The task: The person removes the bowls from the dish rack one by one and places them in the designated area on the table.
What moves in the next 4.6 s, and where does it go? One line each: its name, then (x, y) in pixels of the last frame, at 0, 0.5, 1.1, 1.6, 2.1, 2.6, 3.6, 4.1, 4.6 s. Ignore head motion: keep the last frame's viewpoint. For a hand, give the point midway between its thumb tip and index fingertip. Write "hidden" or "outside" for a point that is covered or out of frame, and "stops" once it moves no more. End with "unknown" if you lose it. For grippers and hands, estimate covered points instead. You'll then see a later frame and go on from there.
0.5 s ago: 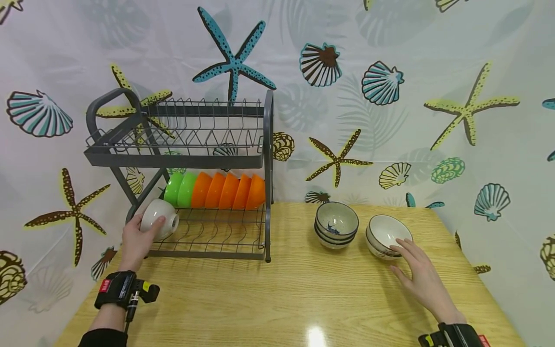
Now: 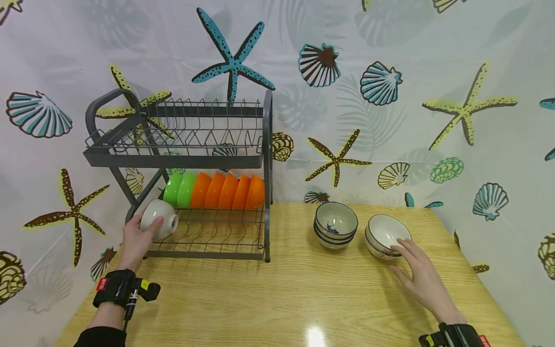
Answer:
white ceramic bowl with dark rim: (160, 219) (161, 218) (169, 219) (189, 219) (208, 226) (227, 236) (268, 260) (285, 271) (293, 277)
left hand: (164, 213) (164, 212) (174, 216) (194, 222) (212, 232) (232, 245) (272, 279) (284, 297) (293, 303)
right hand: (386, 254) (386, 253) (385, 253) (379, 252) (373, 250) (362, 251) (328, 258) (305, 273) (295, 295)

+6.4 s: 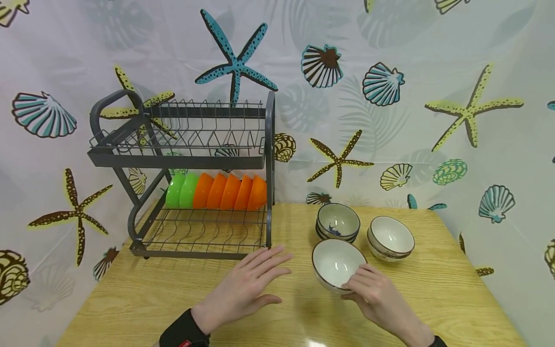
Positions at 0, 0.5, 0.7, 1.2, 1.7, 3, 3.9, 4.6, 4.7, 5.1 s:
white ceramic bowl with dark rim: (339, 266) (358, 255) (365, 252) (386, 243) (396, 237) stops
left hand: (286, 282) (279, 276) (276, 274) (272, 271) (270, 271) (267, 271) (257, 259) (229, 228) (225, 225) (205, 210)
right hand: (339, 288) (356, 277) (362, 274) (380, 264) (388, 255) (385, 248) (382, 243) (383, 247) (383, 249) (380, 254)

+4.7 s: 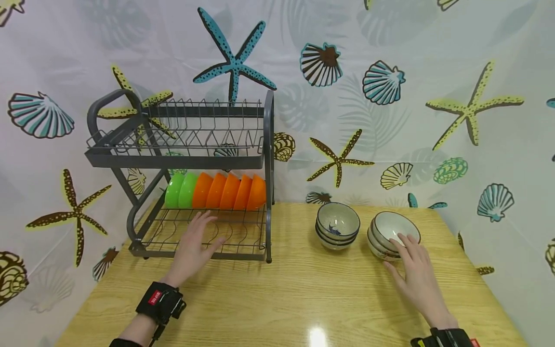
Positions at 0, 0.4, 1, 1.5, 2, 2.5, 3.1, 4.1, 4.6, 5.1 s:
green plastic bowl: (173, 190) (173, 190) (173, 190) (173, 190) (175, 187) (176, 187) (172, 185) (188, 192) (216, 216) (262, 247)
left hand: (224, 225) (204, 210) (184, 193) (179, 186) (178, 187) (178, 190) (173, 186) (192, 208) (219, 235) (257, 267)
right hand: (383, 248) (380, 254) (369, 263) (358, 272) (355, 278) (354, 281) (352, 280) (343, 268) (329, 261) (302, 265)

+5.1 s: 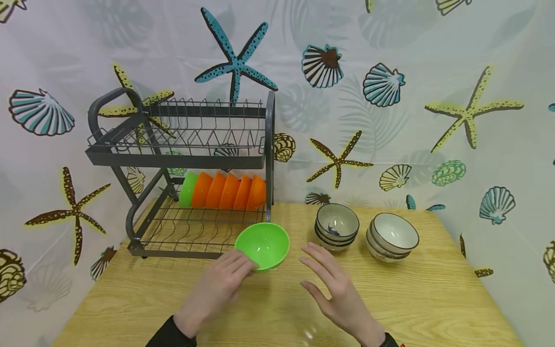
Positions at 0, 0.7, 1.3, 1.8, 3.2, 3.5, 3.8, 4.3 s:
green plastic bowl: (262, 247) (292, 261) (327, 265) (337, 275) stops
left hand: (257, 267) (283, 278) (273, 265) (263, 263) (238, 246) (220, 232) (208, 219) (191, 198)
right hand: (302, 265) (298, 281) (331, 285) (340, 293) (348, 275) (355, 270) stops

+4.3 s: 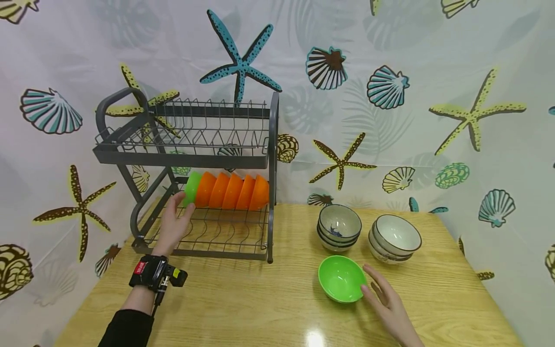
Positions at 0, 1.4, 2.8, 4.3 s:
green plastic bowl: (191, 189) (191, 189) (179, 191) (228, 218)
left hand: (195, 197) (190, 190) (176, 194) (220, 228)
right hand: (360, 271) (363, 275) (363, 273) (365, 260)

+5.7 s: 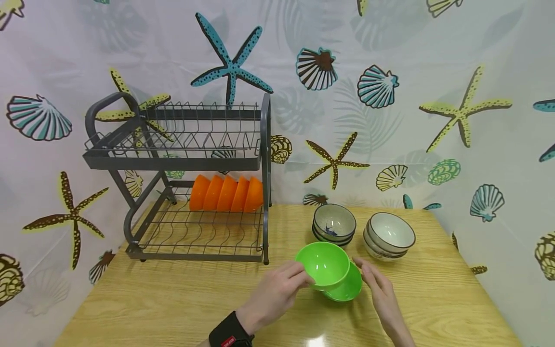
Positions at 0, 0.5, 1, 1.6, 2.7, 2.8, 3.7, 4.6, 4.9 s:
green plastic bowl: (323, 266) (342, 274) stops
left hand: (311, 281) (325, 285) (327, 267) (327, 268) (289, 248) (277, 241) (211, 202) (195, 190) (197, 190)

